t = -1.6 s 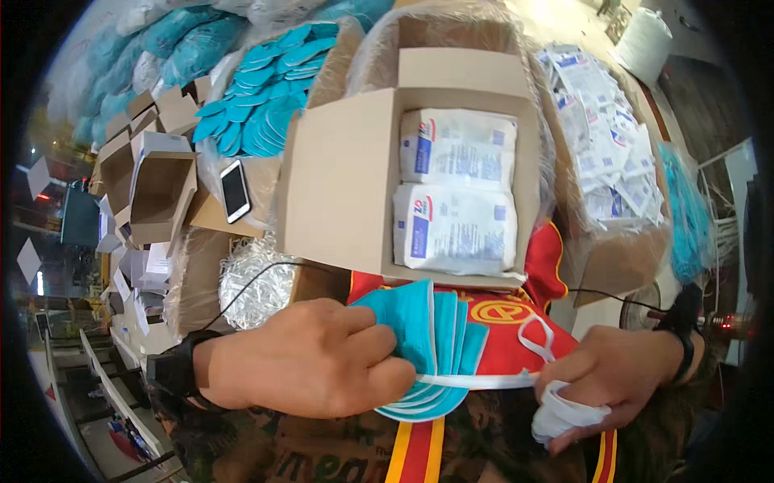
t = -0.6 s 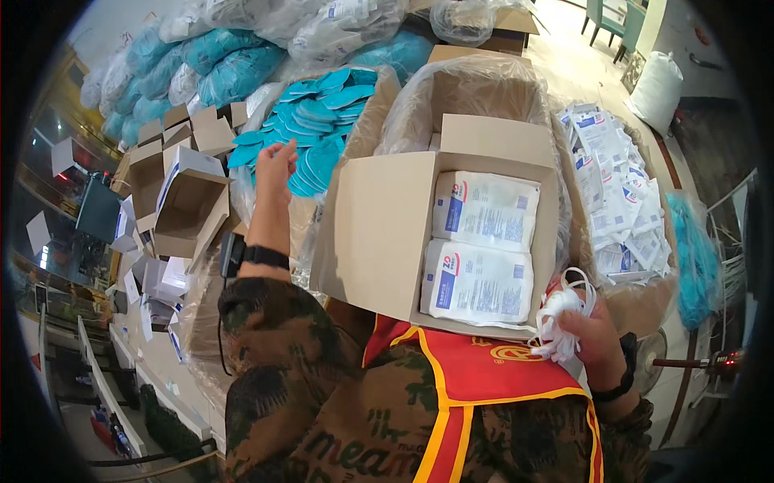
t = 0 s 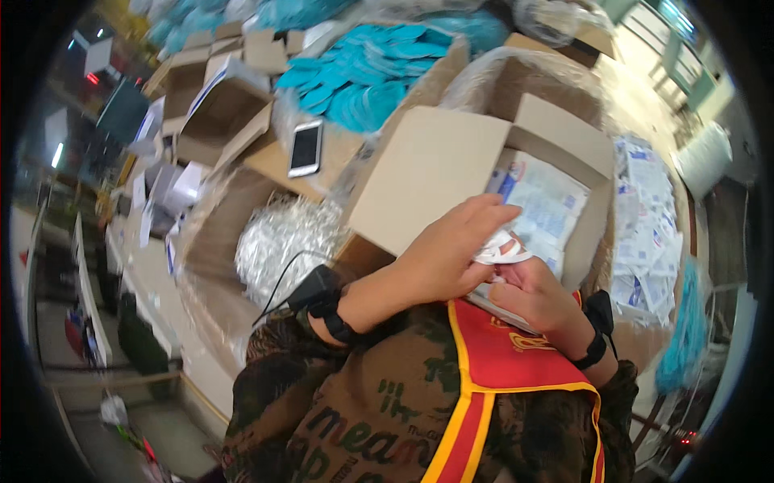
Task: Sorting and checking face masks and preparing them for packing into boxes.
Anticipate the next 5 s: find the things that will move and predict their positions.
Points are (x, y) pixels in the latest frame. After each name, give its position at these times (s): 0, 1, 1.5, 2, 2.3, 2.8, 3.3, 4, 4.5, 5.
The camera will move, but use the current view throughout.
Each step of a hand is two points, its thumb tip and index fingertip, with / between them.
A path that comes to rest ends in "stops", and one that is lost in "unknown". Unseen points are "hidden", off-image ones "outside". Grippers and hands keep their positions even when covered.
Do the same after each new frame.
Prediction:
white mask packet: hidden (511, 267) (513, 269) (527, 267) (533, 267) (506, 282) (532, 316) (524, 292) (525, 311) (542, 320)
white mask packet: hidden hidden hidden hidden hidden (548, 260) (548, 260) (479, 247) (485, 247) (508, 266)
teal face masks with white straps: hidden hidden hidden hidden hidden hidden hidden (374, 203) (412, 265) (452, 295)
left hand: (491, 257)/(510, 209) (399, 193)/(402, 175) (473, 217)/(472, 203) (495, 227)/(490, 227) (506, 221)/(501, 225) (446, 176)/(439, 170) (499, 298)/(516, 282) (321, 169)/(325, 139) (453, 207)/(457, 192) (505, 238)/(498, 240)
right hand: (484, 288)/(467, 257) (509, 236)/(511, 222) (516, 244)/(521, 234) (513, 245)/(521, 234) (521, 244)/(521, 239) (547, 319)/(553, 314) (537, 271)/(541, 268) (501, 239)/(511, 232) (510, 252)/(514, 235) (522, 261)/(524, 250)

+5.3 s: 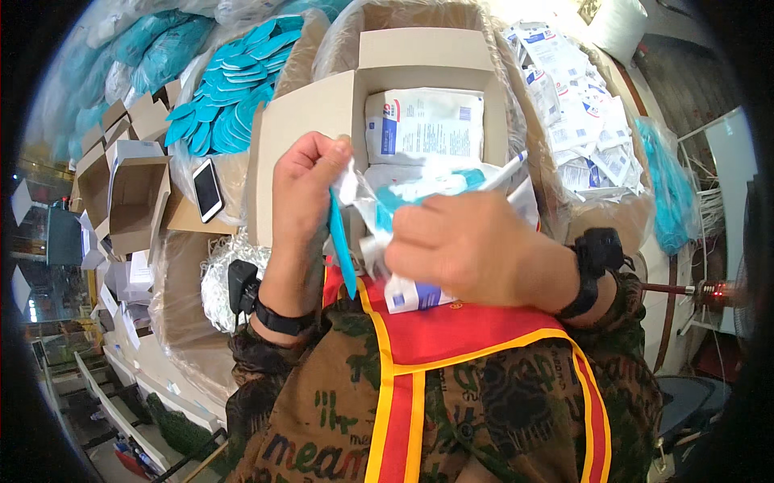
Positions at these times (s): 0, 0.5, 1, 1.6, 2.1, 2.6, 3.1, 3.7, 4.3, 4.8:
white mask packet: (429, 292) (453, 266) (479, 221) (466, 232) (472, 262) (471, 277) (432, 317) (453, 278) (489, 229) (471, 243)
white mask packet: (429, 193) (399, 229) (404, 182) (382, 203) (386, 241) hidden hidden hidden hidden hidden
white mask packet: hidden (404, 181) (404, 181) (386, 227) (405, 194) (412, 213) (409, 219) (390, 224) (417, 198) hidden
teal face masks with white straps: (342, 248) (325, 293) (261, 272) (244, 260) (314, 268) (356, 275) (326, 235) (338, 300) (235, 277) (262, 264)
left hand: (346, 147)/(344, 157) (376, 222)/(382, 190) (226, 191)/(222, 181) (164, 191)/(194, 222) (342, 197)/(350, 172) (380, 194)/(377, 194) (331, 138)/(324, 152) (376, 239)/(382, 222) (184, 209)/(182, 205) (198, 189)/(223, 215)
right hand: (424, 259)/(414, 254) (444, 218)/(449, 213) (455, 146)/(466, 142) (418, 189)/(417, 175) (434, 202)/(438, 191) (413, 215)/(417, 199) (431, 298)/(431, 289) (432, 238)/(438, 226) (427, 162)/(438, 154) (419, 197)/(416, 181)

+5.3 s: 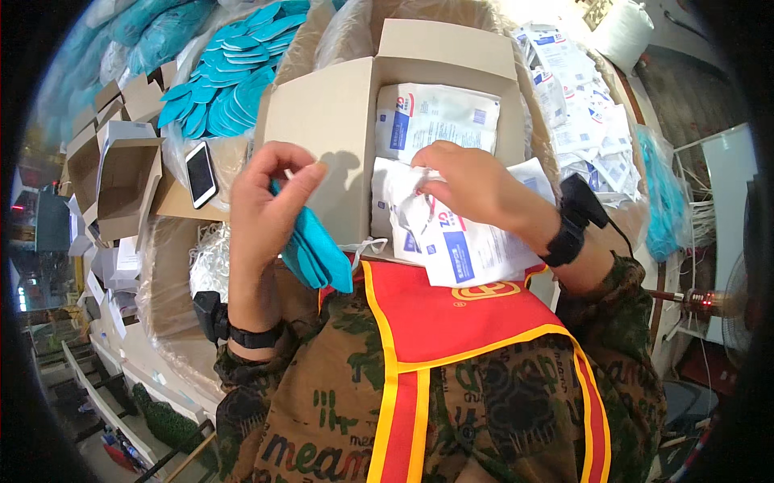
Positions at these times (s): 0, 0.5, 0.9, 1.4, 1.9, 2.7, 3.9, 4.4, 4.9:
white mask packet: (484, 250) (501, 267) (497, 275) (501, 280) (506, 284) (567, 257) hidden hidden hidden
white mask packet: (397, 187) (449, 185) (443, 198) (470, 224) (459, 239) (538, 207) hidden hidden hidden
teal face masks with white straps: (314, 248) (385, 260) (391, 271) (325, 213) (376, 289) (356, 273) (360, 225) (348, 227) (319, 212)
left hand: (315, 171)/(310, 162) (414, 185)/(405, 182) (409, 170)/(400, 184) (329, 121)/(322, 131) (396, 239)/(421, 208) (341, 190)/(344, 183) (347, 119)/(342, 110) (293, 88)/(327, 109) (232, 107)/(264, 152)
right hand: (431, 188)/(422, 168) (461, 194)/(448, 174) (466, 213)/(460, 207) (511, 301)/(514, 295) (494, 240)/(484, 225) (563, 181)/(560, 179) (629, 98)/(619, 91) (424, 175)/(413, 149) (413, 175)/(405, 150)

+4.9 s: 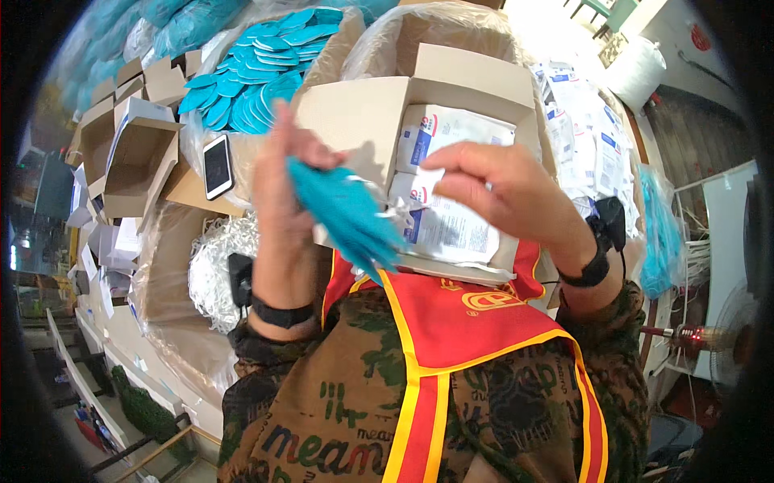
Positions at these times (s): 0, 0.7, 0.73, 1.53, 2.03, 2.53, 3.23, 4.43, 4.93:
white mask packet: (457, 133) (457, 133) (457, 133) (451, 149) (460, 197) (461, 208) (467, 219) (473, 236) (451, 197)
teal face masks with white straps: (345, 217) (281, 254) (287, 255) (333, 258) (371, 252) (390, 265) (402, 264) (406, 269) (344, 222)
left hand: (274, 103)/(298, 152) (211, 159)/(227, 200) (218, 157)/(234, 199) (306, 149)/(306, 191) (413, 171)/(410, 161) (419, 185)/(413, 185) (418, 168)/(410, 182) (415, 165)/(410, 177) (352, 133)/(348, 129)
right hand: (439, 193)/(433, 169) (430, 202)/(437, 185) (430, 201)/(436, 185) (451, 135)/(447, 114) (472, 171)/(471, 155) (460, 193)/(464, 182) (443, 217)/(445, 207) (458, 225)/(463, 215) (526, 219)/(538, 216)

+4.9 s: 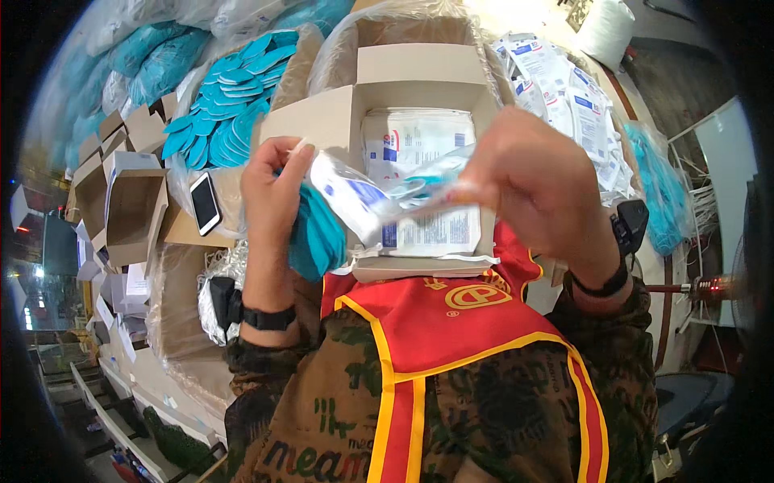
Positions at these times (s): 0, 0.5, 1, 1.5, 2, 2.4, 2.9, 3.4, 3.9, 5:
white mask packet: (393, 196) (449, 224) (418, 259) (483, 228) (613, 161) (571, 158) stops
teal face masks with white straps: (316, 235) (359, 281) (365, 297) (365, 267) (346, 237) (360, 241) (368, 255) (341, 252) (349, 217) (389, 242)
teal face mask: (423, 185) (407, 189) (391, 194) (376, 199) (376, 131) (402, 133) (413, 151) (377, 158) (359, 190) hidden
left hand: (307, 151)/(304, 148) (397, 245)/(403, 198) (395, 240)/(407, 208) (377, 211)/(367, 193) (325, 155)/(308, 146) (359, 158)/(342, 146) (375, 172)/(354, 169) (315, 142)/(326, 142) (289, 120)/(315, 138) (380, 208)/(329, 169)
right hand: (469, 203)/(480, 198) (446, 184)/(458, 171) (407, 228)/(395, 205) (516, 223)/(521, 214) (612, 180)/(611, 180) (586, 169)/(594, 158) (478, 153)/(478, 132) (446, 155)/(450, 145) (386, 238)/(373, 200) (424, 254)/(410, 180)

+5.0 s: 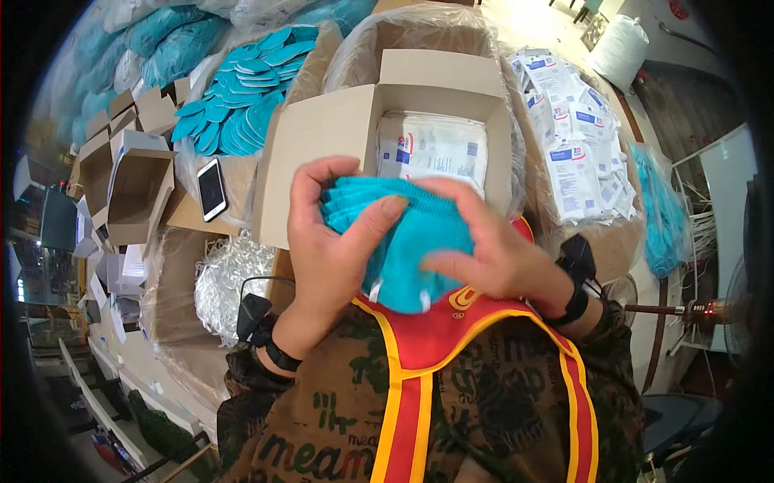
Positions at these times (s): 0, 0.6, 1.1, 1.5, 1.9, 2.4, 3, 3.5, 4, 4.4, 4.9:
teal face masks with white straps: (402, 239) (420, 111) (422, 116) (366, 109) (254, 107) (360, 273) (434, 292) (428, 291) (407, 285) (348, 274) (362, 273)
left hand: (396, 206)/(347, 165) (433, 193)/(408, 98) (424, 187)/(419, 136) (371, 148)/(359, 110) (237, 142)/(287, 96) (396, 251)/(413, 214) (381, 278)/(420, 247) (375, 276)/(412, 246) (363, 267)/(387, 223) (294, 254)/(302, 223) (325, 262)/(356, 240)
right hand: (434, 254)/(426, 181) (472, 129)/(461, 46) (492, 162)/(485, 27) (423, 181)/(412, 164) (437, 217)/(429, 222) (477, 208)/(466, 195) (469, 231)/(464, 216) (469, 235)/(462, 228) (494, 261)/(498, 250) (576, 294)/(575, 284) (539, 203)/(527, 214)

